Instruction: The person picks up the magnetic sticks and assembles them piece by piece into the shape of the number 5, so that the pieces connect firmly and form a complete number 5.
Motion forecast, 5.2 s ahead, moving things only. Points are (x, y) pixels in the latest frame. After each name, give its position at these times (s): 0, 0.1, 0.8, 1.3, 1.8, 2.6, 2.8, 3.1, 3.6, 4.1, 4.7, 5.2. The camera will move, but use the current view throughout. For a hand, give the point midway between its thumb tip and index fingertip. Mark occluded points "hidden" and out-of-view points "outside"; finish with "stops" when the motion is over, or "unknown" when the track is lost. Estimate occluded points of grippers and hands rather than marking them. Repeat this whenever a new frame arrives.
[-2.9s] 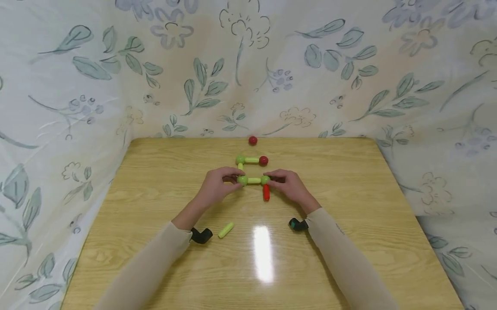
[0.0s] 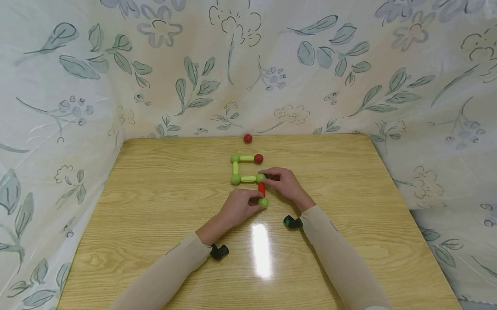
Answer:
light green magnetic stick: (222, 230) (222, 230) (222, 230) (222, 230) (222, 230) (222, 227) (222, 227) (222, 226) (225, 224) (231, 212) (241, 205) (247, 204)
left hand: (266, 205) (266, 205) (265, 205) (250, 196) (225, 203) (226, 226) (225, 229) (225, 230) (228, 225) (237, 213) (246, 206) (251, 205)
right hand: (261, 177) (261, 177) (261, 177) (272, 170) (273, 192) (265, 203) stops

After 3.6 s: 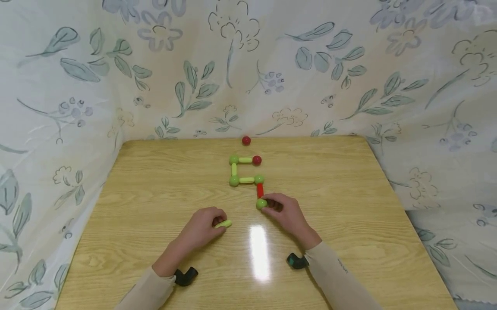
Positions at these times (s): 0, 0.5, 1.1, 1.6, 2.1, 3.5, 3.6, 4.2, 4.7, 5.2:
light green magnetic stick: (224, 225) (230, 213) (240, 206) (246, 205) stops
left hand: (227, 226) (236, 214) (244, 207) (250, 206) (254, 206) (249, 196) (247, 190) (237, 157) (242, 145) (247, 141)

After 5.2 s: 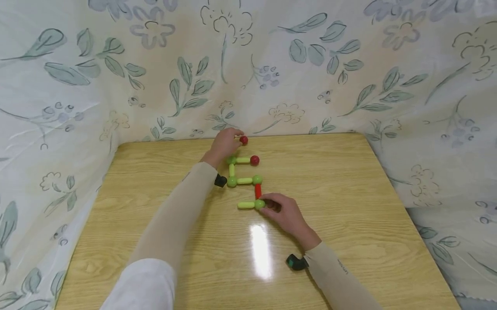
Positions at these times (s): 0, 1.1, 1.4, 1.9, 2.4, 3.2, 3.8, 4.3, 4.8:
red magnetic ball: (244, 140) (241, 143) (239, 141) (235, 143) (233, 150) (222, 172) (222, 190) (226, 197) (228, 201)
left hand: (244, 139) (243, 142) (241, 141) (236, 144) (234, 150) (223, 173) (223, 193) (227, 200) (229, 203)

